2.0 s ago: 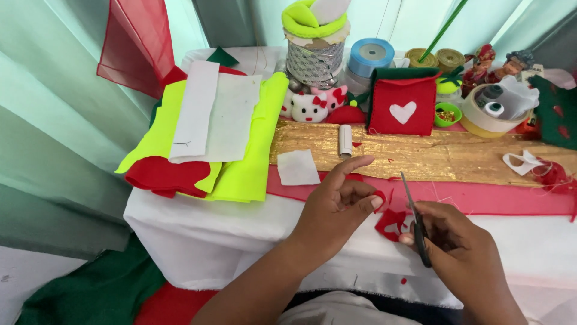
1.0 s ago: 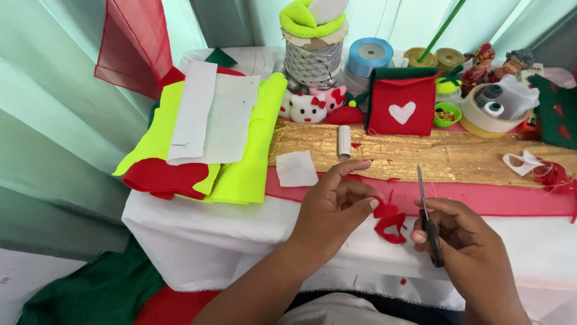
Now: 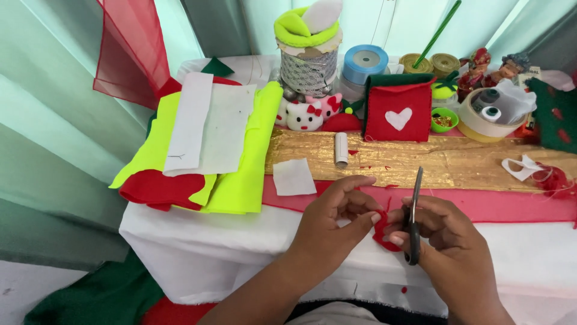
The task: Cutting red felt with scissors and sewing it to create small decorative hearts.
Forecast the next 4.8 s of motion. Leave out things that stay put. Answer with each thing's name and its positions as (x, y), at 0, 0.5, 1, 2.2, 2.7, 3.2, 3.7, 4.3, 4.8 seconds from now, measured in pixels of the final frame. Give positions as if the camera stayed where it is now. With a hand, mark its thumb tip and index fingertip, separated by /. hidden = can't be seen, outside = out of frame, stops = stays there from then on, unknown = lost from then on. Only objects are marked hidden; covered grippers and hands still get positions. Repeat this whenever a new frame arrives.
black-handled scissors: (413, 218) (410, 215) (420, 212) (415, 219) (426, 213) (419, 218) (419, 221) (430, 276) (413, 239)
small red felt heart: (380, 218) (384, 220) (395, 222) (392, 222) (380, 216) (391, 229) (388, 229) (401, 228) (405, 207)
left hand: (377, 217)/(375, 184) (379, 222)/(378, 184) (399, 238)/(394, 195) (390, 223)/(392, 216) (376, 214)/(386, 200) (391, 233)/(397, 208) (383, 229)/(393, 206) (398, 228)/(393, 203) (399, 205)/(395, 190)
right hand: (391, 239)/(405, 204) (389, 234)/(407, 200) (401, 226)/(419, 199) (394, 238)/(410, 207) (403, 229)/(419, 199) (398, 235)/(414, 206) (394, 239)/(410, 207) (393, 287)/(421, 254) (385, 254)/(410, 221)

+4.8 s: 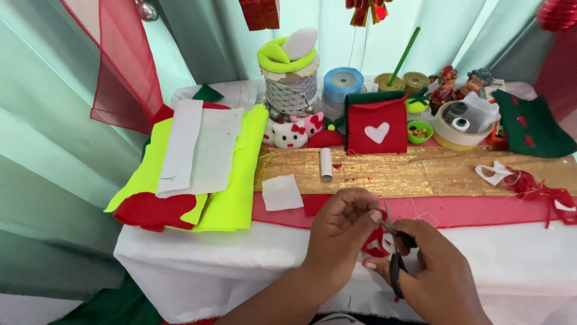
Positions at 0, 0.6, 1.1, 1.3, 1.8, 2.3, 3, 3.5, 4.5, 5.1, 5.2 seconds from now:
black-handled scissors: (394, 246) (391, 241) (385, 241) (385, 242) (385, 239) (391, 236) (395, 242) (404, 250) (409, 260) (405, 256) (405, 256)
small red felt heart: (381, 216) (375, 213) (373, 215) (374, 215) (375, 215) (370, 210) (373, 218) (377, 226) (377, 224) (376, 229) (376, 229)
left hand: (376, 214)/(371, 201) (373, 217)/(372, 203) (372, 217)/(368, 202) (373, 217)/(370, 203) (374, 216)/(370, 204) (369, 216)/(363, 196) (374, 223)/(359, 187) (378, 231)/(360, 187) (377, 228)/(360, 182) (380, 235)/(359, 181) (381, 235)/(359, 180)
right hand: (369, 263)/(391, 229) (362, 254)/(384, 231) (360, 257)/(385, 229) (361, 256)/(385, 226) (360, 254)/(382, 230) (367, 254)/(390, 231) (373, 259)/(396, 234) (384, 270)/(402, 240) (384, 277)/(397, 262) (377, 276)/(398, 245) (377, 273)/(398, 246)

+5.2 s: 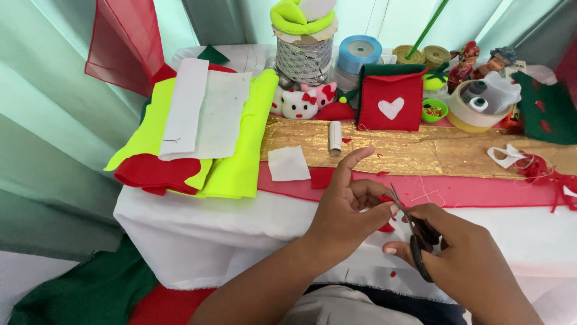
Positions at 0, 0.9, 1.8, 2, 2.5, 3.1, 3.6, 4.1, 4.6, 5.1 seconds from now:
black-handled scissors: (413, 231) (424, 235) (429, 236) (430, 234) (424, 235) (424, 231) (460, 179) (438, 192) (444, 189) (444, 189)
small red felt heart: (389, 202) (396, 206) (402, 213) (401, 208) (399, 210) (402, 212) (399, 201) (399, 198) (401, 201) (392, 204)
left hand: (396, 208)/(375, 152) (398, 209)/(374, 151) (404, 215)/(386, 155) (401, 212)/(386, 158) (401, 213)/(386, 157) (402, 211)/(386, 157) (394, 202)/(403, 192) (397, 203)/(395, 197) (404, 207)/(399, 193) (394, 198)/(395, 174)
right hand: (384, 247)/(406, 222) (403, 257)/(424, 225) (411, 254)/(427, 227) (411, 255)/(427, 226) (403, 255)/(422, 229) (406, 252)/(423, 223) (435, 203)/(477, 151) (439, 207)/(450, 196) (425, 197)/(419, 199) (407, 210)/(412, 195)

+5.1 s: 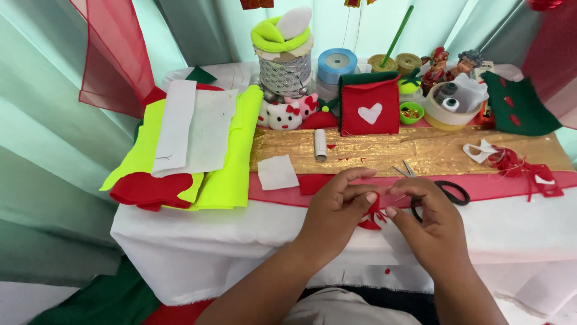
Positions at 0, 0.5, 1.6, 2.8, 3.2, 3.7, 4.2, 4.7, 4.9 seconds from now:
black-handled scissors: (422, 187) (422, 187) (422, 191) (384, 220) (383, 219) (384, 218) (408, 222) (389, 223) (390, 224)
small red felt heart: (373, 202) (389, 201) (377, 201) (371, 195) (372, 196) (372, 195) (371, 197) (374, 202) (373, 202)
left hand: (374, 196)/(374, 175) (362, 190)/(368, 177) (379, 203)/(369, 202) (368, 197)/(363, 176) (371, 198)/(363, 176) (369, 197)/(363, 175) (373, 200)/(364, 172) stops
right hand: (388, 207)/(392, 193) (398, 204)/(398, 200) (418, 205)/(436, 176) (365, 244)/(388, 205) (365, 245)/(388, 208) (391, 242)/(390, 207) (393, 248)/(404, 213) (371, 246)/(386, 213) (372, 247)/(389, 214)

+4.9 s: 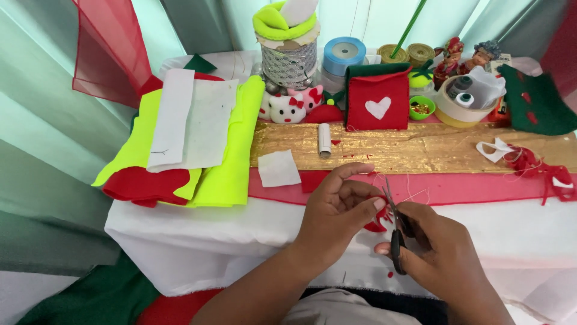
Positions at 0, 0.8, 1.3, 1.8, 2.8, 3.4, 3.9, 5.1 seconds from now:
black-handled scissors: (397, 226) (398, 230) (397, 229) (397, 228) (433, 208) (442, 204) (442, 207) (411, 258)
small red felt heart: (380, 203) (372, 192) (370, 190) (368, 190) (371, 185) (396, 208) (406, 219) (393, 215)
left hand: (380, 204)/(372, 170) (372, 195)/(361, 165) (370, 193)/(356, 162) (368, 191)/(352, 158) (366, 190)/(373, 171) (390, 207)/(388, 204) (397, 219)/(399, 204) (389, 214)/(378, 182)
right hand: (376, 249)/(395, 214) (383, 255)/(396, 219) (409, 255)/(398, 218) (406, 252)/(398, 217) (419, 224)/(424, 201) (411, 220)/(432, 197) (413, 224)/(435, 197) (404, 286)/(397, 256)

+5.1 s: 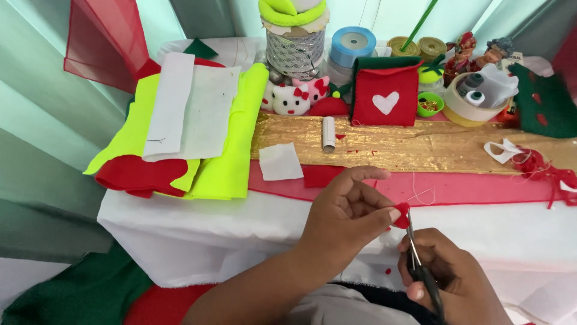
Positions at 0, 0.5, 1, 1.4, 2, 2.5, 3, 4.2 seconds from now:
black-handled scissors: (416, 259) (413, 256) (414, 257) (409, 256) (409, 257) (405, 252) (403, 248) (416, 262)
small red felt heart: (401, 215) (399, 218) (397, 217) (396, 217) (395, 215) (394, 209) (391, 206) (393, 218)
left hand: (397, 214)/(386, 180) (395, 218)/(387, 180) (393, 216)/(385, 181) (392, 218)/(386, 181) (389, 212)/(382, 175) (388, 204)/(379, 172) (386, 208)/(382, 177) (391, 220)/(383, 173)
right hand: (409, 288)/(400, 257) (407, 279)/(396, 251) (409, 282)/(399, 250) (401, 278)/(396, 251) (396, 276)/(396, 250) (394, 270)/(392, 247) (382, 268)/(394, 244) (403, 278)/(401, 261)

